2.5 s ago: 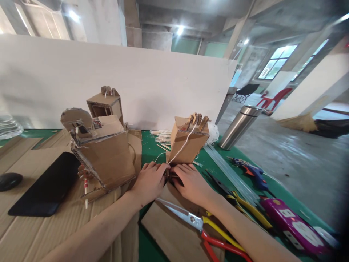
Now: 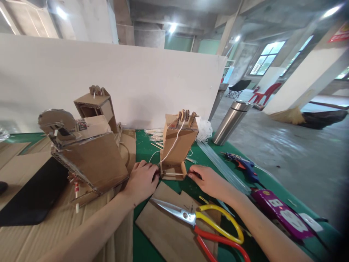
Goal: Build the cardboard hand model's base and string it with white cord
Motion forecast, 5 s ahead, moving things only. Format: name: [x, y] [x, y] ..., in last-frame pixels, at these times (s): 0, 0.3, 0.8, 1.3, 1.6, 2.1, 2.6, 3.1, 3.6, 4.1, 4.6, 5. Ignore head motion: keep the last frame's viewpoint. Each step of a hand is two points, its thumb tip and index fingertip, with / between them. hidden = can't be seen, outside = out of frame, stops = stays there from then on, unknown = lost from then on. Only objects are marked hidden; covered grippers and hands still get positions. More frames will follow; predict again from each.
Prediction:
white cord: [166, 155] [166, 156] [167, 157] [167, 157] [167, 157] [167, 156] [167, 156] [167, 156] [167, 156] [161, 161] stops
left hand: [157, 174]/[158, 176] [157, 174]/[158, 176] [157, 175]/[158, 177] [157, 176]/[158, 176] [157, 175]/[157, 175] [157, 175]/[158, 174] [156, 174]/[158, 175] [156, 174]/[158, 175] [157, 174]/[158, 173] [141, 202]/[163, 194] [54, 163]/[82, 145] [58, 151]/[78, 126]

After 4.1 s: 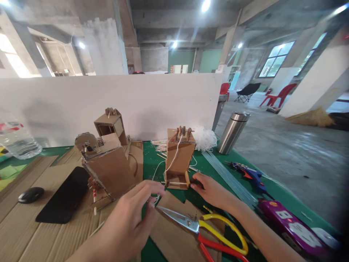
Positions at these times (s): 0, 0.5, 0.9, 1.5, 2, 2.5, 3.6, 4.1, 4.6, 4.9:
large cardboard model with red string: [106, 171] [106, 171] [110, 168] [106, 170] [103, 166] [103, 167] [105, 154] stops
left hand: [147, 204]/[164, 198] [87, 171]/[105, 158] [90, 163]/[103, 145] [105, 144]/[98, 126] [100, 159]/[62, 116] [97, 157]/[83, 132] unknown

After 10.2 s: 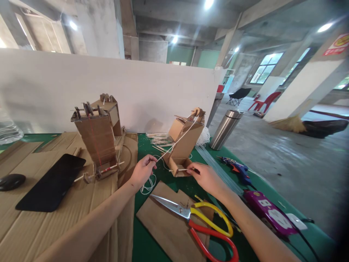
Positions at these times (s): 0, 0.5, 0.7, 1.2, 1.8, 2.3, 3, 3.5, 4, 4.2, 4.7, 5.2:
small cardboard model with pulleys: [184, 142] [175, 147] stops
white cord: [165, 154] [165, 160] [165, 159] [165, 158] [180, 167] [171, 166] [171, 167] [174, 165] [173, 165] stops
wooden axle stick: [181, 170] [175, 174] [175, 175] [181, 175] [180, 175] [180, 175] [178, 175] [178, 173] stops
left hand: [156, 162]/[158, 162] [165, 178]/[167, 170] [163, 176]/[166, 171] [163, 176]/[165, 170] [169, 183]/[173, 173] [166, 179]/[167, 174] [172, 182]/[169, 188] [174, 185]/[175, 178] [173, 189]/[178, 185] [172, 184]/[172, 187] [153, 168]/[157, 166] [158, 176]/[158, 165]
right hand: [188, 170]/[187, 173] [184, 176]/[178, 166] [186, 175]/[184, 169] [197, 175]/[196, 178] [196, 176]/[194, 180] [196, 175]/[194, 179] [193, 174]/[189, 177] [191, 174]/[189, 177] [189, 174]/[186, 176] stops

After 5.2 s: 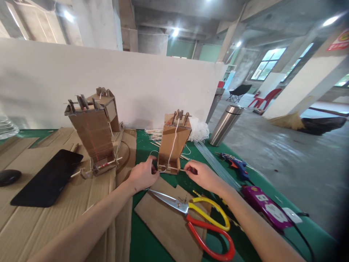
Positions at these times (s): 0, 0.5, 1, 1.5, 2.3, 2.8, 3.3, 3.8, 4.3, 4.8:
left hand: [156, 172]/[156, 161] [157, 171]/[156, 162] [157, 170]/[156, 162] [158, 170]/[156, 167] [159, 171]/[158, 166] [162, 172]/[163, 157] [169, 183]/[172, 162] [171, 187]/[183, 181] [178, 197]/[191, 191] [177, 195]/[188, 189]
right hand: [187, 171]/[186, 174] [187, 172]/[187, 173] [187, 170]/[185, 173] [186, 169]/[185, 172] [184, 169]/[184, 172] [183, 169]/[183, 173] [183, 169]/[182, 172] [184, 170]/[182, 171] [184, 170]/[181, 170] [183, 171]/[180, 162]

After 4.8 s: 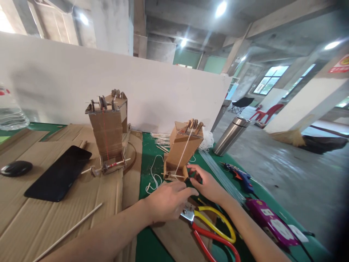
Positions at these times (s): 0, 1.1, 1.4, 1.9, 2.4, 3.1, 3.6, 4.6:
left hand: [185, 200]/[196, 195] [193, 212]/[198, 210] [195, 218]/[196, 215] [189, 205]/[195, 205] [180, 184]/[184, 183] [180, 187]/[184, 181] [181, 186]/[181, 186] [184, 190]/[186, 193]
right hand: [189, 177]/[186, 168] [185, 177]/[184, 174] [185, 179]/[182, 172] [188, 177]/[185, 167] [185, 186]/[180, 185] [185, 183]/[182, 187] [185, 184]/[183, 188] [185, 187]/[185, 192]

